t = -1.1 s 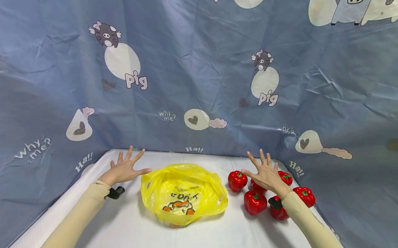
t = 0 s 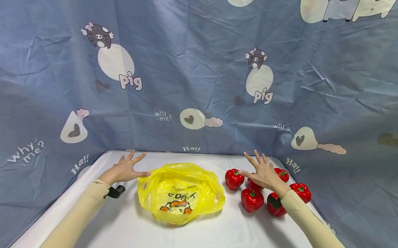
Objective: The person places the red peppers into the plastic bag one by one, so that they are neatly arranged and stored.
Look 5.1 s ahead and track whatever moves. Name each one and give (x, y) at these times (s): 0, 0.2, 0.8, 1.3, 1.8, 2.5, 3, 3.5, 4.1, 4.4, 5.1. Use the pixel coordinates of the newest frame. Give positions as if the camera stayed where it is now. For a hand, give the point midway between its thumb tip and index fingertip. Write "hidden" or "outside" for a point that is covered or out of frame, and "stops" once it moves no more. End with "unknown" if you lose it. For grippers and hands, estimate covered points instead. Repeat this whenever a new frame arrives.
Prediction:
left hand: (144, 163) (144, 164) (146, 167) (139, 184) (148, 191) (153, 185) (152, 187) (148, 186) stops
right hand: (239, 163) (238, 164) (239, 165) (252, 174) (261, 199) (253, 202) (252, 200) (249, 195) (246, 195) stops

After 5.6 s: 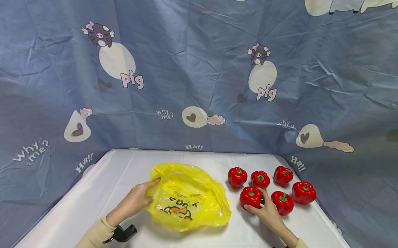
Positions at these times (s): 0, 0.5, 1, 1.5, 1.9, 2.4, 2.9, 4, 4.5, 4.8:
yellow plastic bag: (187, 197) (191, 202) (191, 204) (191, 203) (191, 203) (186, 196) (184, 194) (194, 203) stops
red bell pepper: (251, 198) (248, 197) (247, 194) (240, 191) (226, 189) (209, 188) (207, 192) (203, 189) (193, 191) (186, 195)
left hand: (152, 188) (157, 191) (158, 193) (157, 193) (157, 192) (155, 191) (157, 183) (164, 198) stops
right hand: (247, 196) (246, 193) (244, 190) (239, 187) (224, 185) (208, 185) (205, 189) (201, 187) (190, 188) (182, 192)

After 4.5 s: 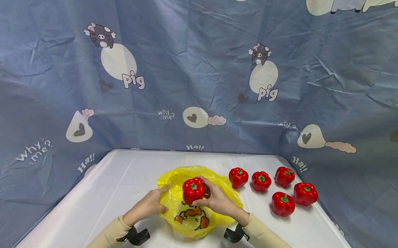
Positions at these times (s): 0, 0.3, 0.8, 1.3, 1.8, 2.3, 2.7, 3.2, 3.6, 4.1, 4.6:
red bell pepper: (193, 191) (186, 195) (179, 206) (179, 213) (179, 213) (180, 213) (181, 214) stops
right hand: (190, 189) (182, 192) (175, 204) (176, 211) (175, 213) (177, 211) (178, 210) (179, 210) (181, 211) (185, 207) (196, 196)

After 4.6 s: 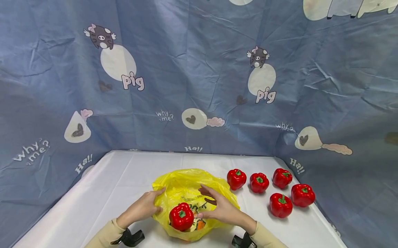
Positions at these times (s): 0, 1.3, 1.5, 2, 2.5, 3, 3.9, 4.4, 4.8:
right hand: (195, 197) (229, 175) (232, 174) (236, 171) (235, 172) (234, 176) (235, 178) (237, 174) (232, 172)

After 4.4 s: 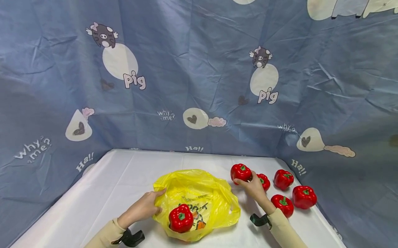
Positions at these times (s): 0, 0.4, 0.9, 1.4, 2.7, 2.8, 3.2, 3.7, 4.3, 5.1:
red bell pepper: (241, 174) (236, 172) (224, 173) (209, 176) (191, 183) (189, 185) (185, 187) (181, 190) (178, 194) (177, 195)
right hand: (237, 175) (233, 173) (219, 174) (207, 176) (189, 181) (188, 182) (184, 186) (180, 189) (177, 193) (180, 188)

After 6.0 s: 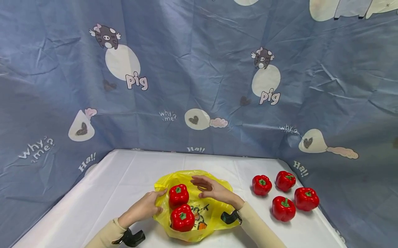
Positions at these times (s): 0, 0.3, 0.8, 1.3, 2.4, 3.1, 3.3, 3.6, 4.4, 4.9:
right hand: (192, 186) (201, 186) (215, 188) (230, 190) (268, 189) (284, 194) (285, 199) (283, 204) (282, 207) (278, 204)

